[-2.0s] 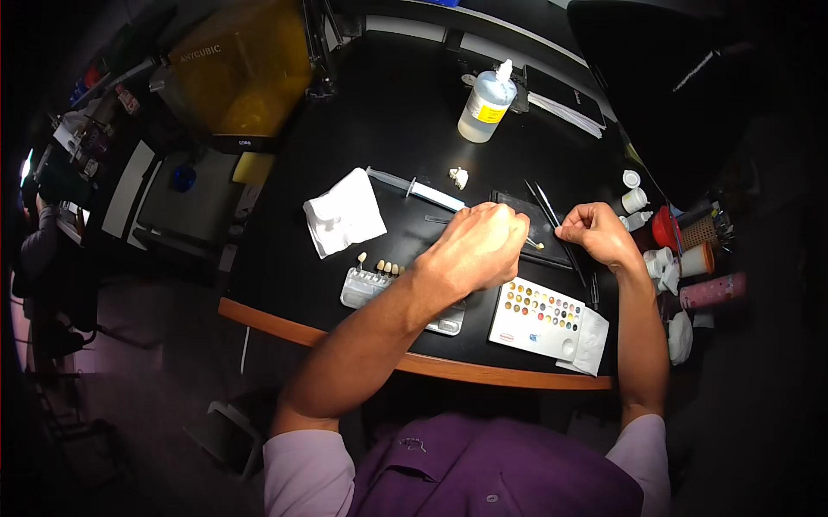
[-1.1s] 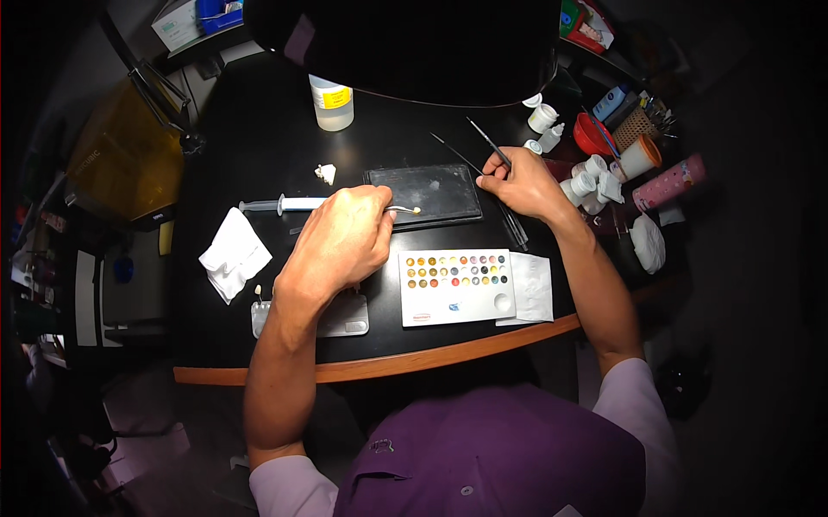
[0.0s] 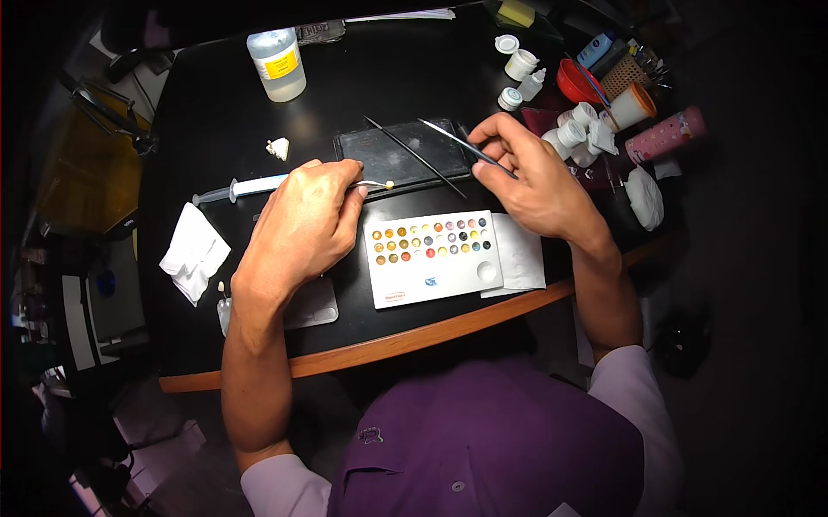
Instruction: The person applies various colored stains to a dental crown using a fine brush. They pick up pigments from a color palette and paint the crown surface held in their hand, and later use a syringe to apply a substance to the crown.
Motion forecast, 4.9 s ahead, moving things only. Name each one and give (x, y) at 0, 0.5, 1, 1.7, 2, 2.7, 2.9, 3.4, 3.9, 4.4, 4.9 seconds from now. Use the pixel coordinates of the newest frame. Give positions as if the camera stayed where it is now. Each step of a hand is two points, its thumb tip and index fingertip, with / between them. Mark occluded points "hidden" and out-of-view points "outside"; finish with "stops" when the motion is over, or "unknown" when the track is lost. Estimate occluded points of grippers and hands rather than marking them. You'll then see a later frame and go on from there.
fine brush with dark blue handle: (481, 155) (579, 232) (558, 234) (557, 227) (564, 236) (571, 268) (580, 267) (557, 227) (544, 192) (581, 226) (558, 282)
right hand: (478, 162)/(476, 139) (589, 242)/(565, 217) (528, 230)/(523, 226) (533, 222)/(527, 222) (545, 230)/(536, 228) (556, 252)/(565, 267) (568, 246)/(574, 267) (522, 231)/(523, 228) (505, 204)/(517, 206) (554, 227)/(547, 222) (541, 264)/(544, 267)

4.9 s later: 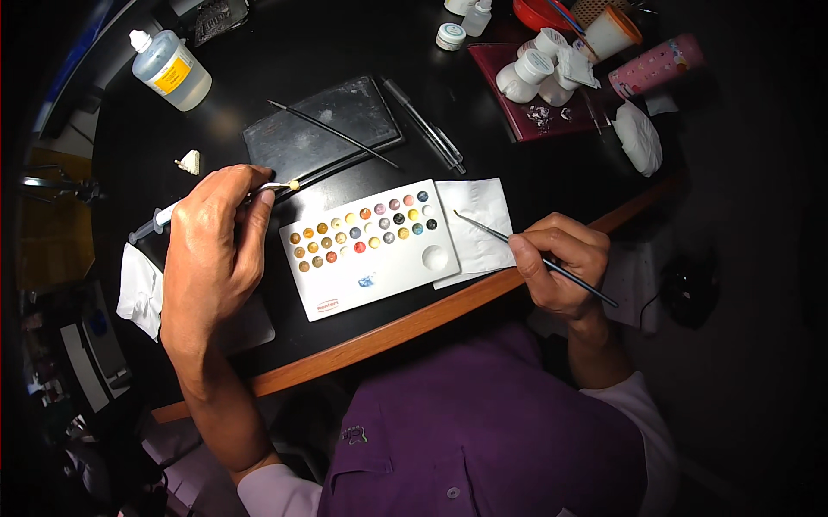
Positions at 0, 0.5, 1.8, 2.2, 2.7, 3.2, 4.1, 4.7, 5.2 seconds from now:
fine brush with dark blue handle: (536, 257) (525, 284) (551, 265) (516, 274) (536, 283) (533, 291) (533, 285) (536, 279) (531, 245)
curved metal tweezers: (260, 187) (259, 187) (275, 189) (279, 189) (274, 190) (275, 189) (277, 189) (279, 190) (307, 194)
small ivory dental crown: (294, 184) (291, 184) (314, 186) (316, 194) (311, 196) (311, 195) (313, 195) (315, 197) (332, 203)
left hand: (263, 190)/(265, 177) (264, 192)/(262, 177) (280, 188)/(275, 187) (282, 191)/(284, 181) (276, 193)/(276, 185) (274, 192)/(275, 184) (275, 194)/(275, 186) (277, 195)/(278, 187) (294, 201)/(318, 169)
right hand: (511, 236)/(516, 239) (512, 268)/(500, 261) (558, 236)/(528, 235) (493, 258)/(488, 238) (487, 274)/(482, 265) (486, 278)/(476, 266) (482, 281)/(477, 269) (483, 279)/(477, 266) (479, 239)/(465, 226)

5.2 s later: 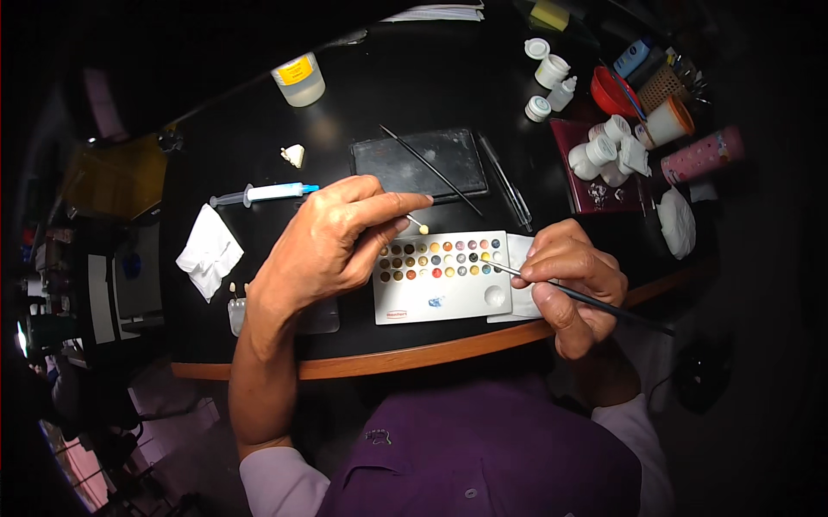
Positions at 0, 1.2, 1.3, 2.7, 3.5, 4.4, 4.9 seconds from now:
fine brush with dark blue handle: (576, 295) (527, 303) (527, 303) (526, 308) (530, 309) (534, 299) (519, 297)
curved metal tweezers: (404, 216) (418, 230) (419, 230) (417, 237) (417, 239) (420, 238) (413, 221)
small ivory dental crown: (423, 229) (436, 242) (436, 243) (431, 248) (432, 249) (436, 248) (430, 226)
left hand: (391, 219)/(419, 198) (405, 237)/(438, 194) (405, 237)/(437, 194) (405, 241)/(432, 203) (404, 241)/(425, 210) (409, 243)/(435, 208) (400, 226)/(412, 201)
right hand: (538, 283)/(530, 271) (471, 271)/(482, 270) (472, 272)/(483, 272) (470, 273)/(485, 274) (471, 273)/(484, 276) (480, 271)/(492, 271) (472, 260)/(481, 260)

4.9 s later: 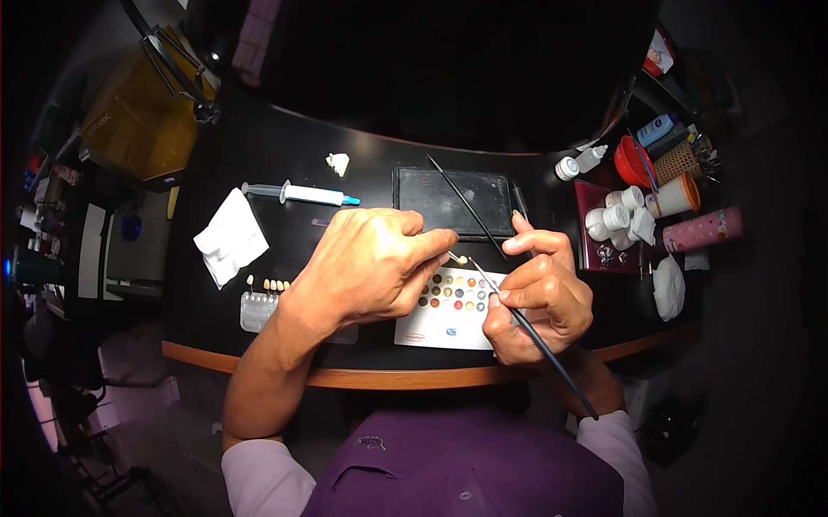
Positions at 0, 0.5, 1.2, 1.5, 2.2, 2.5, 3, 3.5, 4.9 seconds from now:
fine brush with dark blue handle: (534, 336) (529, 339) (579, 336) (564, 370) (564, 375) (566, 373) (567, 340) (562, 339) (562, 328)
curved metal tweezers: (448, 252) (449, 251) (439, 235) (442, 237) (443, 235) (450, 239) (475, 265) (471, 268) (469, 274)
small ivory dental crown: (462, 260) (463, 258) (455, 242) (457, 242) (457, 241) (464, 245) (490, 274) (487, 277) (481, 283)
left hand: (435, 255)/(450, 233) (439, 255)/(438, 241) (421, 238)/(435, 221) (423, 236)/(437, 223) (432, 237)/(436, 225) (430, 242)/(447, 225) (453, 261)/(486, 240) (453, 269)/(492, 241) (454, 272)/(486, 248)
right hand: (497, 297)/(508, 299) (491, 297)/(499, 300) (544, 312)/(554, 313) (532, 344)/(542, 343) (530, 351)/(537, 349) (535, 343)/(544, 342) (527, 302)/(531, 303) stops

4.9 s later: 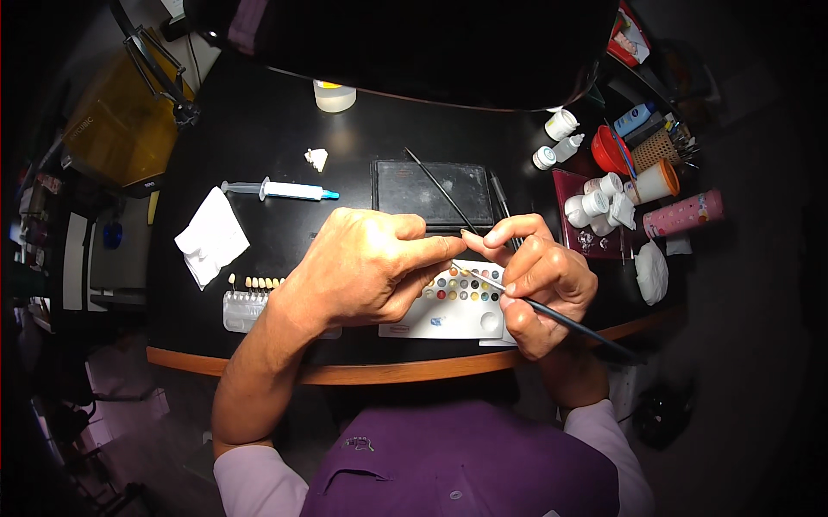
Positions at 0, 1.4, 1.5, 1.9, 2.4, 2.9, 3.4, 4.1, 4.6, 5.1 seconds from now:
fine brush with dark blue handle: (547, 311) (537, 316) (534, 316) (536, 321) (529, 324) (499, 329) (488, 340) (486, 343) (493, 336) (538, 311)
small ivory dental crown: (463, 271) (464, 270) (463, 271) (462, 271) (459, 271) (450, 254) (449, 252) (449, 252) (449, 253) (464, 268)
left hand: (435, 261)/(466, 235) (430, 269)/(454, 244) (427, 269)/(452, 245) (426, 273)/(443, 251) (424, 272)/(435, 254) (419, 262)/(425, 251) (413, 260)/(418, 249) unknown
right hand: (510, 292)/(516, 291) (496, 292)/(502, 289) (494, 291)/(499, 288) (491, 293)/(496, 291) (488, 293)/(491, 292) (467, 288)/(474, 288) (454, 297)/(459, 293) (454, 300)/(458, 296) (463, 290)/(464, 291) (504, 292)/(509, 291)

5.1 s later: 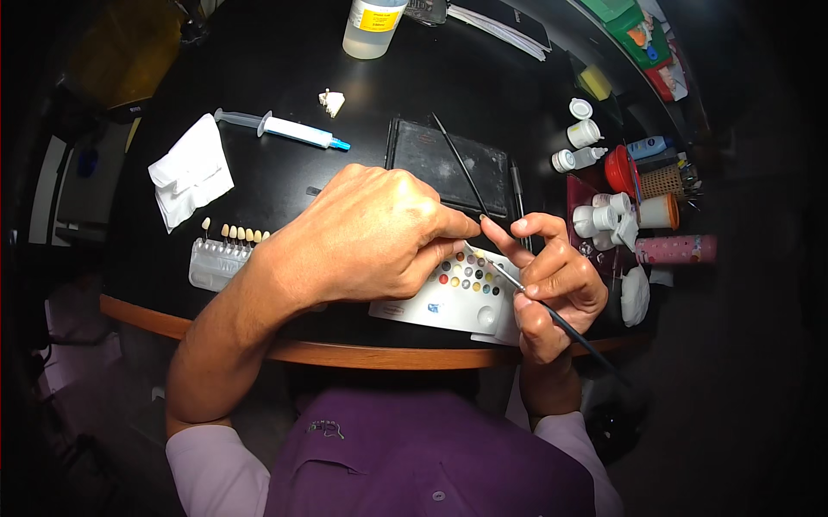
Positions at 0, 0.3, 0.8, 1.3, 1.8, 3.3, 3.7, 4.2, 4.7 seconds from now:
fine brush with dark blue handle: (554, 315) (558, 320) (565, 333) (561, 338) (570, 323) (565, 326) (566, 322) (562, 326) (536, 336)
curved metal tweezers: (466, 246) (467, 252) (460, 260) (456, 262) (458, 264) (455, 272) (458, 270) (455, 266) (447, 246)
small ivory dental crown: (477, 255) (479, 262) (469, 274) (465, 278) (465, 279) (463, 285) (466, 281) (464, 278) (463, 255)
left hand: (445, 240)/(459, 228) (447, 246)/(467, 233) (441, 255)/(480, 237) (435, 260)/(475, 241) (442, 264)/(480, 245) (441, 268)/(471, 249) (442, 264)/(472, 247) (440, 260)/(467, 244) (433, 242)/(450, 220)
right hand: (520, 289)/(529, 289) (522, 289)/(532, 292) (516, 303)/(531, 304) (511, 307)/(530, 311) (525, 299)/(539, 308) (515, 303)/(533, 308) (519, 299)/(535, 303) (518, 307)/(532, 307) (498, 289)/(512, 294)

